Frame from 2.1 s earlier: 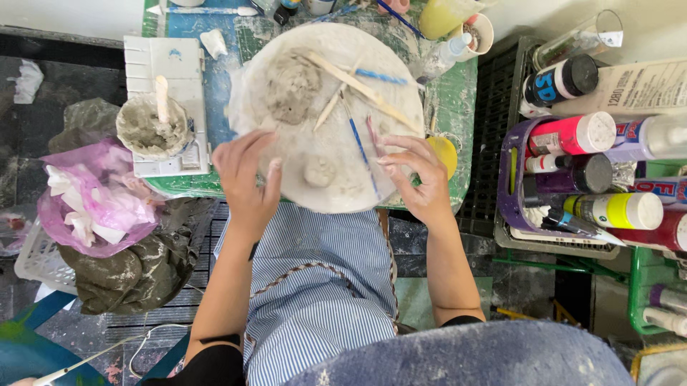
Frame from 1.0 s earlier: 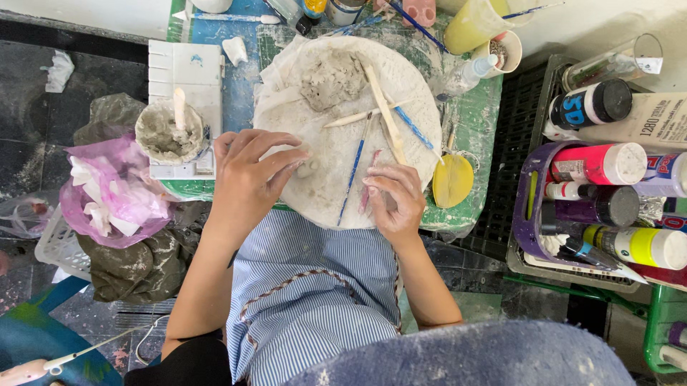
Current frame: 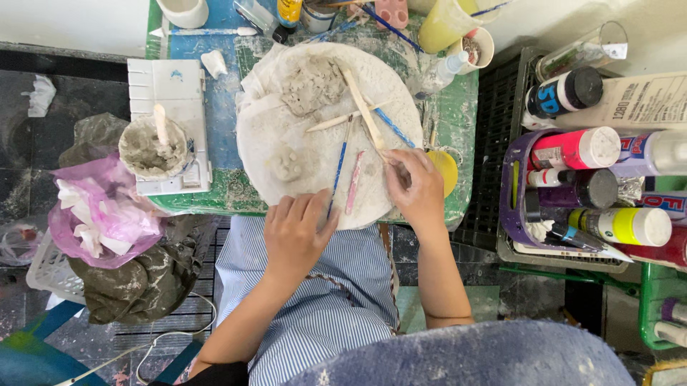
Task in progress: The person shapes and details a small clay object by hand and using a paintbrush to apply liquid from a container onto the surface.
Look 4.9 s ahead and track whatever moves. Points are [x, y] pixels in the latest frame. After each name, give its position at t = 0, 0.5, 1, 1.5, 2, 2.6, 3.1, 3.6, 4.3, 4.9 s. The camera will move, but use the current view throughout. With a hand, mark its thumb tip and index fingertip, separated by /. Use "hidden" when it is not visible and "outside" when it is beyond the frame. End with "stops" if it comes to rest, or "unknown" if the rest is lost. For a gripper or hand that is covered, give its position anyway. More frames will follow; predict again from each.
blue-handled paintbrush: [339, 169] [336, 185] [261, 161] [46, 188] [39, 185] [164, 137] [372, 168] [358, 163] [368, 162] [382, 207]
left hand: [331, 212]/[322, 195] [321, 220]/[313, 208] [218, 217]/[221, 212] [176, 198]/[126, 184] [177, 197]/[130, 182] [177, 198]/[143, 187] [265, 183]/[265, 163] [276, 182]/[269, 159] [277, 187]/[265, 162] [284, 199]/[272, 175]
right hand: [390, 169]/[390, 154] [346, 192]/[347, 177] [293, 150]/[284, 149] [145, 158]/[148, 146] [149, 154]/[151, 150] [231, 115]/[229, 122] [388, 159]/[384, 161] [374, 157]/[370, 156] [381, 157]/[377, 157] [392, 206]/[392, 200]

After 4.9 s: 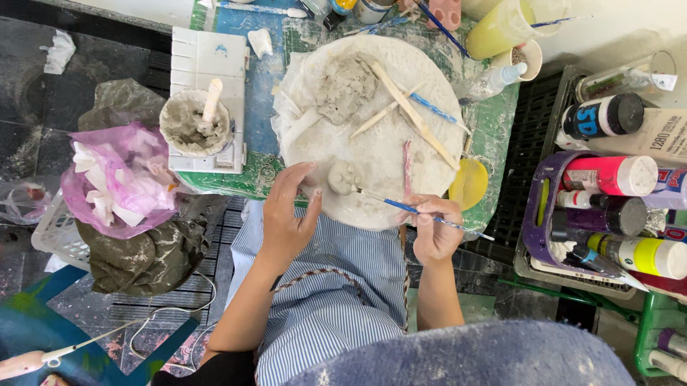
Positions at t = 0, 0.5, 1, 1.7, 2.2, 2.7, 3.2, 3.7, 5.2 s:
blue-handled paintbrush: [423, 213] [417, 204] [425, 205] [434, 192] [434, 189] [438, 189] [435, 183] [433, 181] [475, 228]
small rounded clay piece: [343, 177] [343, 177] [343, 177] [341, 175] [341, 177] [343, 178] [348, 178] [347, 179] [393, 185]
left hand: [317, 192]/[309, 167] [317, 191]/[312, 166] [317, 191]/[311, 167] [343, 203]/[343, 175] [354, 208]/[346, 177] [338, 196]/[333, 171] [340, 183]/[350, 173] [341, 186]/[351, 177] [375, 237]/[377, 214]
right hand: [425, 211]/[425, 206] [417, 203]/[415, 198] [424, 204]/[422, 198] [442, 194]/[437, 189] [444, 190]/[439, 185] [443, 191]/[438, 183] [443, 188]/[435, 181] [440, 185]/[435, 180] [467, 220]/[473, 216]

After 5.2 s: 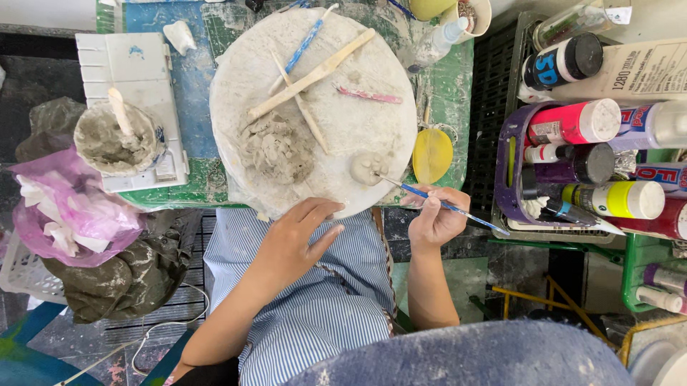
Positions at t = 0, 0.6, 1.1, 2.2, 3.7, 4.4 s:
blue-handled paintbrush: [442, 204] [452, 208] [420, 137] [411, 120] [428, 147] [472, 163]
left hand: [339, 230]/[337, 206] [343, 233]/[341, 207] [307, 213]/[300, 194] [301, 210]/[296, 193] [324, 222]/[320, 203] [323, 222]/[320, 203]
right hand: [433, 197]/[439, 191] [444, 198]/[448, 193] [421, 135]/[411, 142] [407, 120]/[400, 132] [402, 153]/[397, 160] [468, 157]/[456, 158]

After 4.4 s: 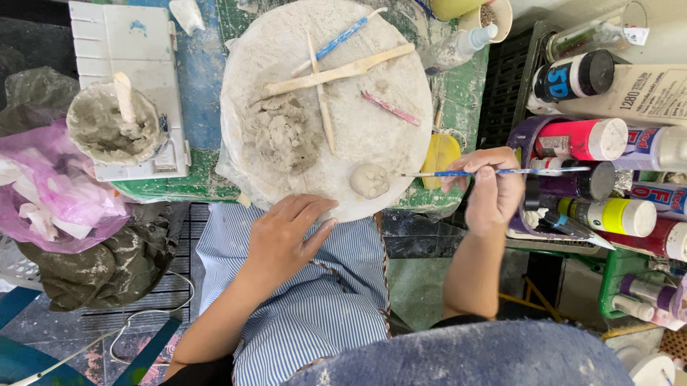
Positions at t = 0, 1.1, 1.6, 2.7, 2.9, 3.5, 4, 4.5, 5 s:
blue-handled paintbrush: [488, 173] [461, 237] [471, 197] [463, 197] [435, 211] [438, 207] [413, 230] [414, 225] [419, 227]
left hand: [333, 223]/[331, 203] [332, 212]/[329, 196] [331, 212]/[328, 196] [302, 198]/[297, 182] [290, 191]/[286, 173] stops
right hand: [484, 166]/[472, 166] [445, 216]/[440, 211] [466, 193]/[453, 189] [460, 196]/[450, 190] [426, 204]/[416, 199] [428, 201]/[421, 197] [399, 217]/[399, 212] [398, 212]/[395, 209] [397, 210]/[395, 209]

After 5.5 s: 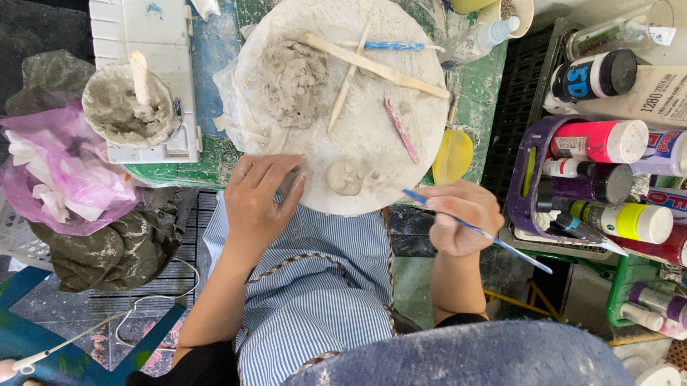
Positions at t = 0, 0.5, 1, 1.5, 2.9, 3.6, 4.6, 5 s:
blue-handled paintbrush: [462, 222] [379, 205] [419, 195] [437, 196] [494, 167] [481, 173] [467, 167] [477, 176]
left hand: [300, 176]/[297, 160] [302, 176]/[299, 160] [304, 175]/[301, 160] [306, 177]/[303, 161] [327, 202]/[325, 185] [315, 185]/[307, 172] stops
right hand: [434, 207]/[431, 197] [374, 213]/[371, 200] [409, 194]/[404, 187] [415, 187]/[414, 184] [466, 162]/[453, 160] [468, 155]/[479, 153] [455, 143]/[463, 142] [462, 151]/[465, 146]

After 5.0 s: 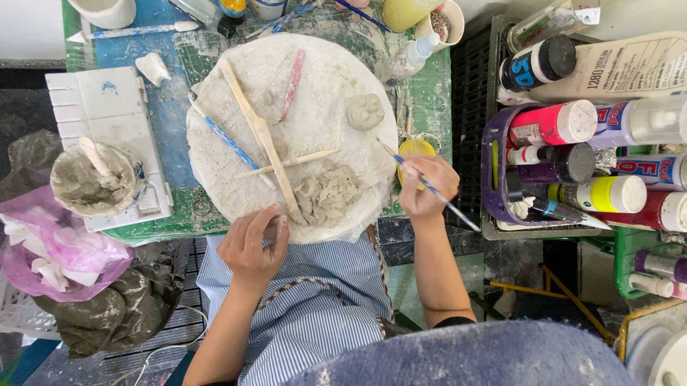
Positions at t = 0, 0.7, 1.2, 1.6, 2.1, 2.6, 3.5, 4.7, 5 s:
blue-handled paintbrush: [427, 184] [403, 133] [399, 129] [407, 133] [417, 120] [417, 121] [414, 119] [402, 149] [476, 164]
small rounded clay piece: [365, 112] [366, 123] stops
left hand: [280, 217]/[272, 206] [266, 207]/[256, 196] stops
right hand: [409, 163]/[411, 159] [380, 127]/[385, 116] [377, 126]/[382, 117] [383, 129]/[385, 121] [387, 125]/[394, 116] [386, 119]/[395, 113] [386, 119]/[397, 112] [395, 144]/[392, 136] [449, 144]/[444, 135]

